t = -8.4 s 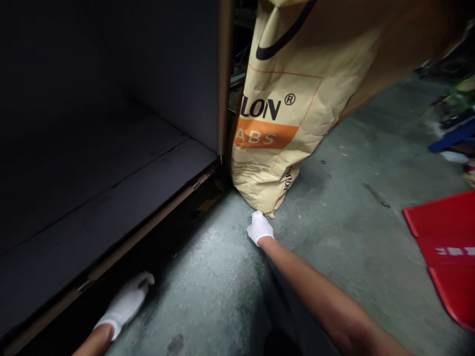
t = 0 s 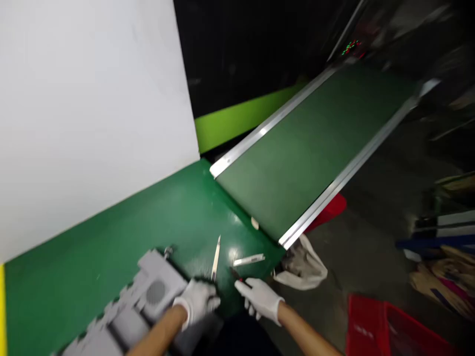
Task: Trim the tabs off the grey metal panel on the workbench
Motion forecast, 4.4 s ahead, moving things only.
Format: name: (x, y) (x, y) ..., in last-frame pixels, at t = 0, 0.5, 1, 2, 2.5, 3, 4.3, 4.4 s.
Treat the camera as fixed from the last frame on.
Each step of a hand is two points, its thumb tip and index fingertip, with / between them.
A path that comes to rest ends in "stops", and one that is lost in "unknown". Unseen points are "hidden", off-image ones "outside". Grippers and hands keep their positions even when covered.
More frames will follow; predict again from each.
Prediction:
grey panel: (137, 314) (164, 322) (167, 324) (149, 344) (142, 343) (144, 340) (135, 331) (135, 330)
black and red cutting pliers: (237, 277) (234, 317) (232, 318) (229, 314) (228, 312) (228, 300) (173, 262) (173, 262)
left hand: (222, 294)/(219, 295) (227, 301)/(214, 308) (227, 299)/(215, 307) (228, 298)/(219, 306) (227, 297)/(216, 293) (189, 257)/(188, 261) (138, 263)/(141, 264) (140, 259)/(142, 261)
right hand: (235, 283)/(238, 295) (233, 322)/(242, 330) (229, 323)/(239, 328) (228, 322)/(236, 324) (226, 315)/(239, 319) (227, 304)/(239, 313) (170, 264)/(183, 272) (170, 264)/(183, 272)

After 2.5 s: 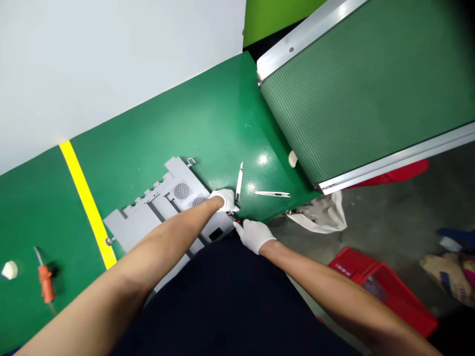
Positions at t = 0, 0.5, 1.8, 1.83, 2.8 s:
grey panel: (167, 220) (164, 220) (157, 212) (157, 212) (162, 211)
black and red cutting pliers: (237, 222) (239, 214) (192, 172) (193, 172) hidden
left hand: (238, 212)/(229, 207) (207, 168)/(207, 172) (157, 162)/(161, 165) (159, 159)/(162, 162) (196, 157)/(187, 157)
right hand: (235, 223)/(245, 229) (238, 217)/(246, 225) (189, 172)/(202, 183) (189, 172)/(202, 183) unknown

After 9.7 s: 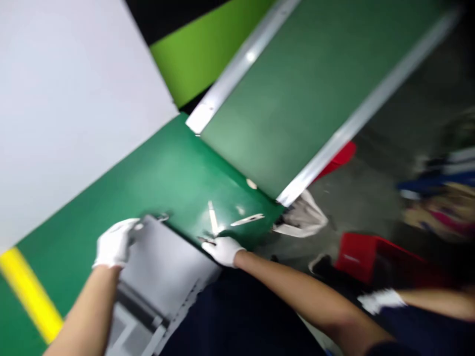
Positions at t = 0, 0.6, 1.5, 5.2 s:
grey panel: (156, 287) (146, 305) (144, 302) hidden
black and red cutting pliers: (207, 240) (168, 231) (165, 233) (185, 214)
left hand: (142, 221)/(141, 222) (135, 220)/(139, 230) (134, 220)/(135, 234) unknown
right hand: (201, 244)/(209, 250) (164, 232)/(179, 239) (160, 235)/(175, 240) (218, 226)/(221, 224)

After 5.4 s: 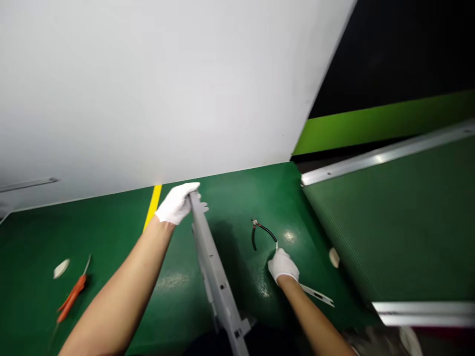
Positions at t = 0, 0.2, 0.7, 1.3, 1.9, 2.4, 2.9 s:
grey panel: (217, 277) (193, 285) (185, 315) (181, 321) (180, 321) (182, 319) (170, 313)
cream-handled utility knife: (278, 251) (275, 257) (197, 323) (187, 353) (182, 351) (178, 349) (161, 241)
left hand: (199, 184)/(192, 191) (177, 191)/(172, 202) (157, 201)/(160, 212) (152, 203)/(152, 214) (150, 206)/(150, 215) (151, 203)/(151, 214) (141, 200)/(155, 215)
right hand: (274, 260)/(275, 258) (275, 262)/(272, 261) (194, 322)/(219, 341) outside unknown

